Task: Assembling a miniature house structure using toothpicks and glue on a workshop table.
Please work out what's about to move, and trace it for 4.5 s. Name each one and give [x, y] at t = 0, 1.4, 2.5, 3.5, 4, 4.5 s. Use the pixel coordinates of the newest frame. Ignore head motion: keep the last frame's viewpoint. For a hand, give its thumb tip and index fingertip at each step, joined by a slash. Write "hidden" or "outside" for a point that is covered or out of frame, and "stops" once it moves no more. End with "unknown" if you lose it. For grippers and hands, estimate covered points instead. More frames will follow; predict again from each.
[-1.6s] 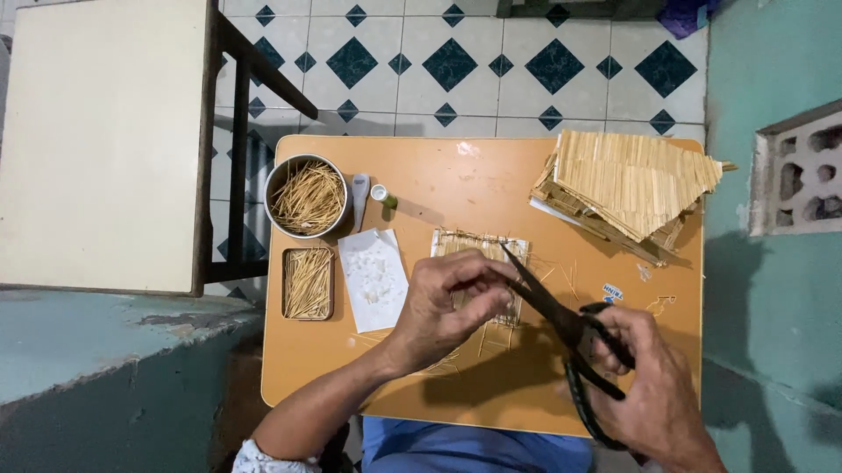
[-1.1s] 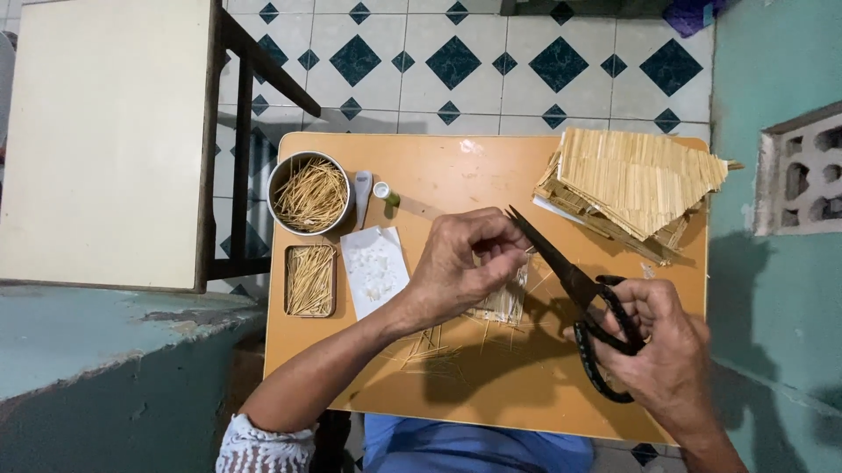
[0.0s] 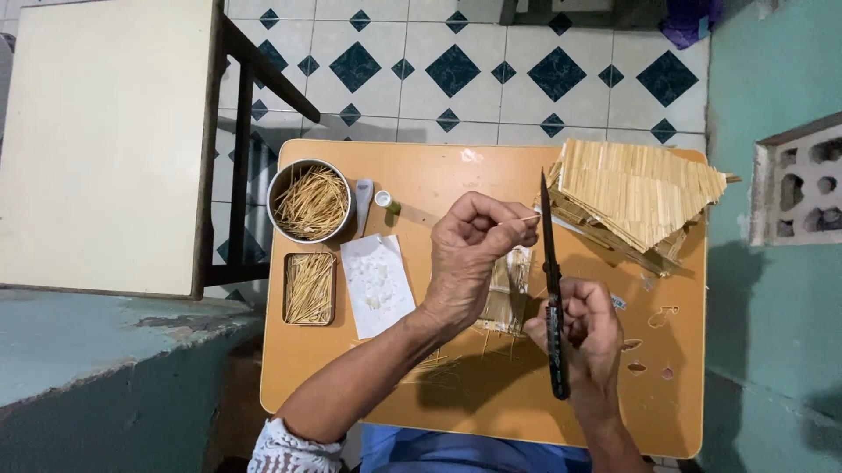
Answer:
black metal scissors: [553, 286] [540, 393] [526, 390] stops
small toothpick house: [500, 292] [500, 292] [500, 292] [476, 280] stops
trimmed toothpick: [530, 218] [471, 229] [510, 249] [494, 239] [499, 241] [508, 241]
left hand: [523, 223]/[513, 223] [470, 233]/[472, 223] [497, 250]/[525, 224] [476, 250]/[477, 244] [488, 251]/[485, 245] [498, 249]/[493, 245]
right hand: [533, 320]/[556, 295] [552, 416]/[564, 379] [520, 251]/[520, 258] [515, 237]/[520, 247] [522, 242]/[514, 233] [520, 247]/[512, 226]

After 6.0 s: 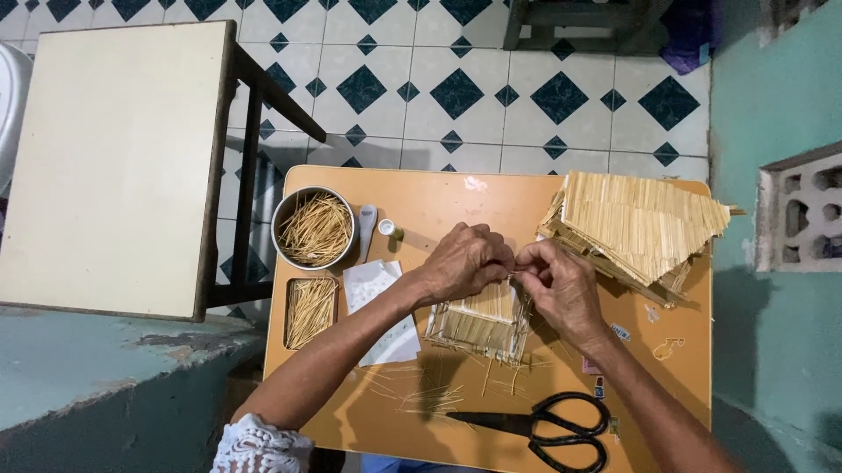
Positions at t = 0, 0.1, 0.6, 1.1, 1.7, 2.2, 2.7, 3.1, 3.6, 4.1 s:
left hand: [508, 277]/[506, 272] [507, 276]/[506, 272] [507, 276]/[506, 274] [488, 271]/[498, 270] stops
right hand: [521, 273]/[519, 263] [523, 271]/[520, 267] [522, 274]/[529, 276] stops

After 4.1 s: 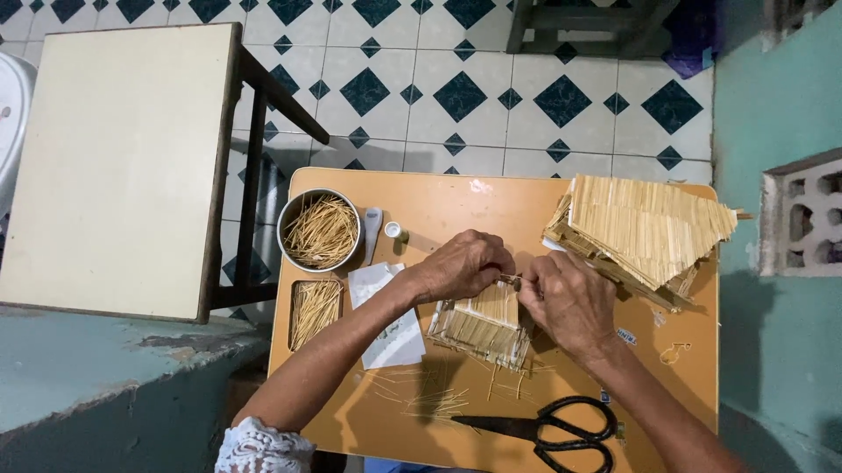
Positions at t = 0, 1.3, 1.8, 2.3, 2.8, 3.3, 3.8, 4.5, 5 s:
left hand: [498, 275]/[504, 277] [491, 265]/[498, 272] [489, 273]/[491, 273] [488, 273]/[490, 273] [486, 272]/[487, 273] [490, 264]/[491, 267] [452, 339]/[465, 349] [441, 369]/[443, 368] [433, 383]/[447, 369]
right hand: [532, 285]/[538, 285] [529, 285]/[537, 293] [525, 285]/[534, 292] [515, 278]/[523, 284] [515, 281]/[522, 287] [526, 279]/[526, 276] [443, 428]/[430, 421] [423, 410]/[412, 401] [434, 446]/[432, 429]

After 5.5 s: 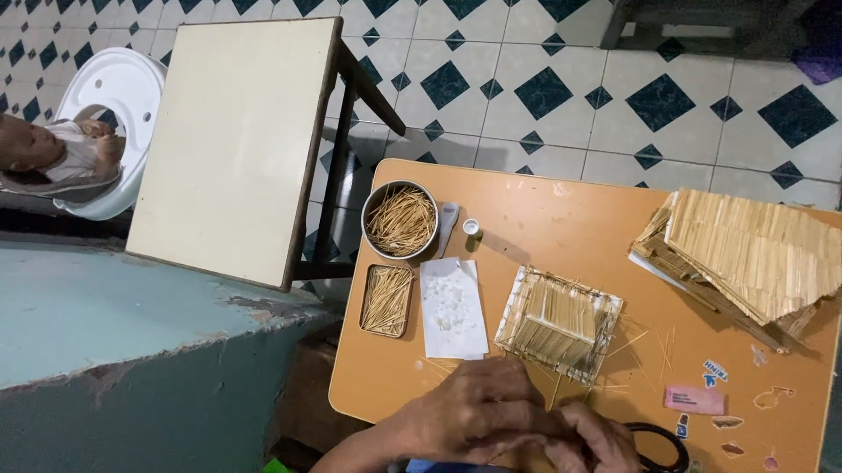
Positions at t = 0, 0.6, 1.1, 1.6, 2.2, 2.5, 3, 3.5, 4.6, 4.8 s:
trimmed toothpick: hidden hidden hidden hidden [670, 366] [632, 330] [624, 314] [620, 315] [624, 343] [617, 343]
left hand: [541, 439]/[551, 423] [561, 402]/[558, 399] [578, 409]/[577, 408] [593, 446]/[592, 434] [561, 372]/[570, 358] [573, 342]/[572, 331] [600, 291]/[591, 281] [607, 293]/[604, 293] [612, 299]/[603, 301] [612, 301]/[603, 299]
right hand: [547, 438]/[549, 431] [587, 411]/[583, 417] [598, 414]/[601, 423] [615, 431]/[596, 440] [675, 387]/[669, 375] [648, 345]/[643, 348] [636, 324]/[638, 322] [630, 318]/[631, 318] [638, 353]/[638, 356] [629, 353]/[628, 362]

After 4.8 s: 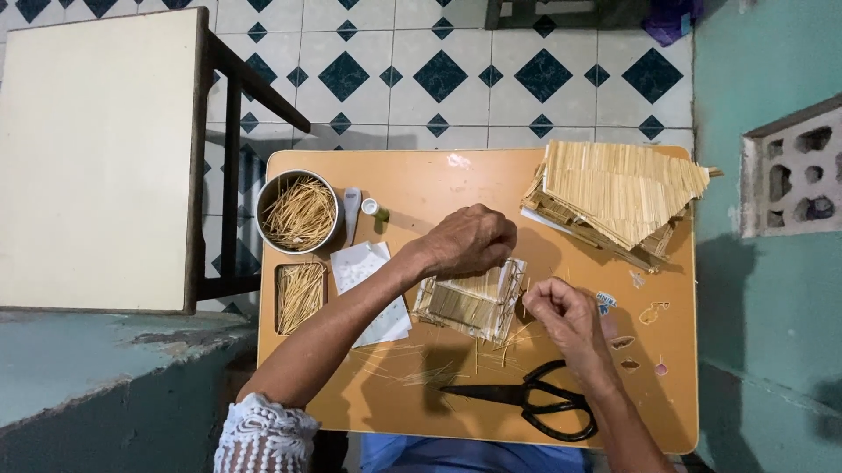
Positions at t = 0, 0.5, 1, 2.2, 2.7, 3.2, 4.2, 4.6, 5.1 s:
small toothpick house: [470, 296] [470, 297] [482, 313] [468, 288] [465, 289] [464, 293] [466, 292] [465, 296] [466, 306]
left hand: [507, 256]/[500, 256] [506, 256]/[499, 255] [515, 274]/[513, 270] [523, 390]/[494, 311] [528, 372]/[494, 304] [519, 367]/[498, 293] [517, 372]/[499, 300] [520, 373]/[500, 301] [527, 377]/[501, 302]
right hand: [529, 301]/[530, 309] [528, 298]/[533, 302] [529, 291]/[528, 300] [521, 285]/[515, 292] [520, 285]/[513, 293] [519, 282]/[512, 290] [520, 284]/[515, 286] stops

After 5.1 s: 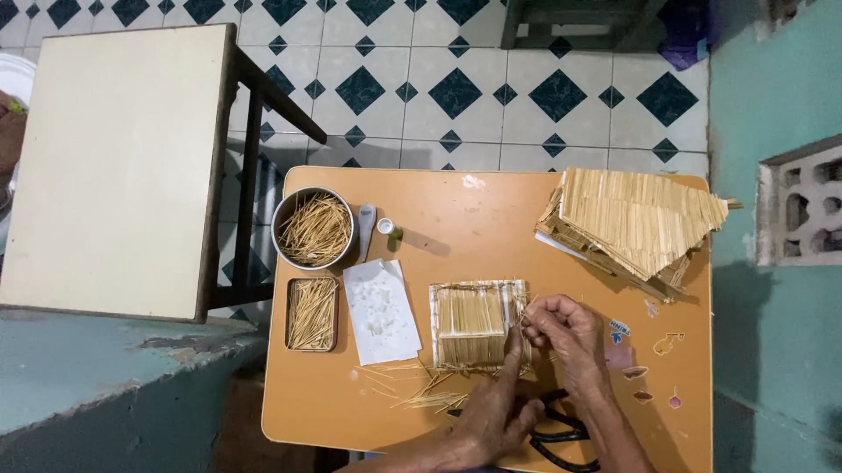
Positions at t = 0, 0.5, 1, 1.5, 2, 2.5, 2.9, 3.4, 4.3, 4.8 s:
trimmed toothpick: [520, 319] [519, 322] [518, 319] [517, 315] [519, 308] stops
left hand: [539, 404]/[515, 326] [540, 409]/[519, 337] [518, 396]/[540, 373] [509, 299]/[506, 292] [510, 294]/[512, 294] [513, 299]/[511, 293] [512, 298]/[508, 291] [514, 297]/[508, 288] [515, 298]/[514, 289] [518, 296]/[517, 289]
right hand: [530, 312]/[529, 313] [527, 315]/[529, 319] [529, 318]/[525, 319] [533, 322]/[528, 314] [529, 315]/[525, 308] [525, 313]/[529, 311] [528, 313]/[531, 310] [524, 317]/[525, 315] [522, 312]/[523, 298] [520, 310]/[531, 292]

